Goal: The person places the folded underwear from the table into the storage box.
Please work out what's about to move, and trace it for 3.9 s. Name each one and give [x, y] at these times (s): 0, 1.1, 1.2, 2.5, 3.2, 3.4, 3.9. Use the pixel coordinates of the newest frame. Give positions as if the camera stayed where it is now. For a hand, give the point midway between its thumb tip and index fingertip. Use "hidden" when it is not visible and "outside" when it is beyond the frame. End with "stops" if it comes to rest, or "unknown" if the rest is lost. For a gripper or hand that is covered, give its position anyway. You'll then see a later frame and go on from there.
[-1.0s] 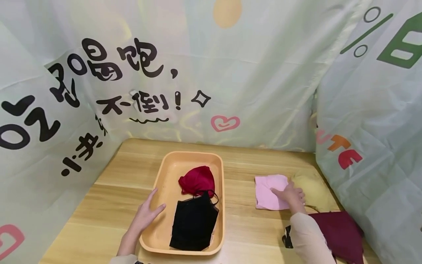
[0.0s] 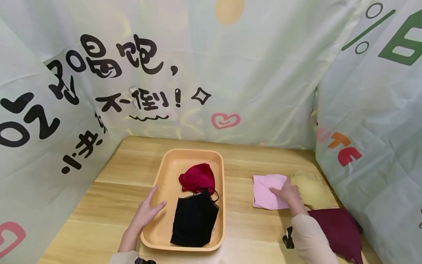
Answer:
folded pink bra: [270, 191] [267, 195] [265, 195] [249, 208] [253, 192] [249, 186] [231, 180]
right hand: [285, 185] [284, 187] [284, 187] [261, 196] [274, 186] [272, 181] [253, 176]

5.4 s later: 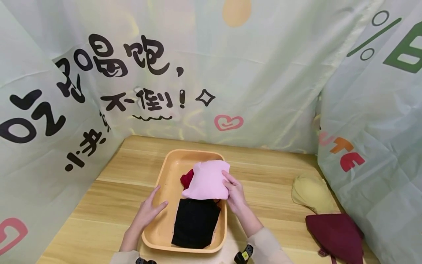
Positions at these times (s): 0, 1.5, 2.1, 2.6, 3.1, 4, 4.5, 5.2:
folded pink bra: [208, 180] [198, 176] [198, 180] stops
right hand: [225, 176] [214, 175] [218, 176] [224, 178] [233, 181] [255, 183] [273, 184] [287, 185]

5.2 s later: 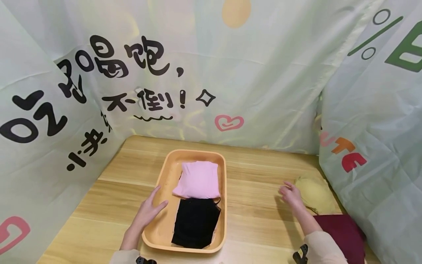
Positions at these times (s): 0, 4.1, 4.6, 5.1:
folded burgundy bra: [340, 235] hidden hidden [294, 233]

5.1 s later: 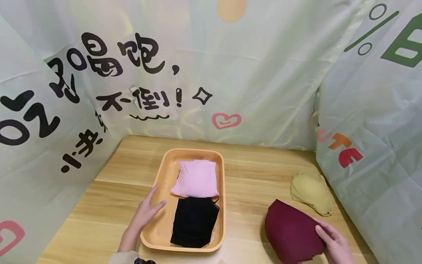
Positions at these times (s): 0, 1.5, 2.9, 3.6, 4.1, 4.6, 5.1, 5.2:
folded burgundy bra: [293, 231] [239, 206] [210, 183] [202, 189] [197, 200] [196, 209] [193, 218] [192, 219]
right hand: [319, 225] [263, 193] [237, 168] [226, 175] [220, 186] [216, 191] [211, 198] [212, 199]

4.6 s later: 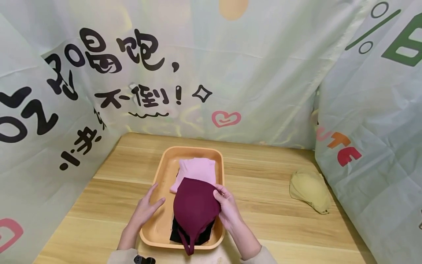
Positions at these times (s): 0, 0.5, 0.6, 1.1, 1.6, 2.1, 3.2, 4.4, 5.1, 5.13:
folded burgundy bra: [195, 207] [192, 216] stops
right hand: [216, 190] [210, 196] [211, 197] [212, 199] [219, 198] [229, 197] [286, 190] [315, 193] [327, 189] [327, 189]

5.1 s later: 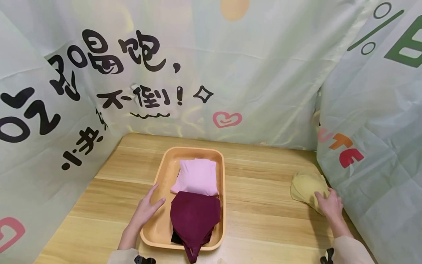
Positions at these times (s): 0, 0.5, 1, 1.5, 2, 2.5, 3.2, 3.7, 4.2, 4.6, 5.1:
folded yellow bra: [311, 191] [311, 190] [310, 188] [309, 189] [306, 192] [305, 196] [288, 183] [284, 177] [281, 176] [277, 174] [265, 171]
right hand: [329, 190] [326, 188] [324, 186] [322, 190] [322, 195] [322, 197] [306, 185] [302, 179] [300, 177] [294, 173] [282, 171]

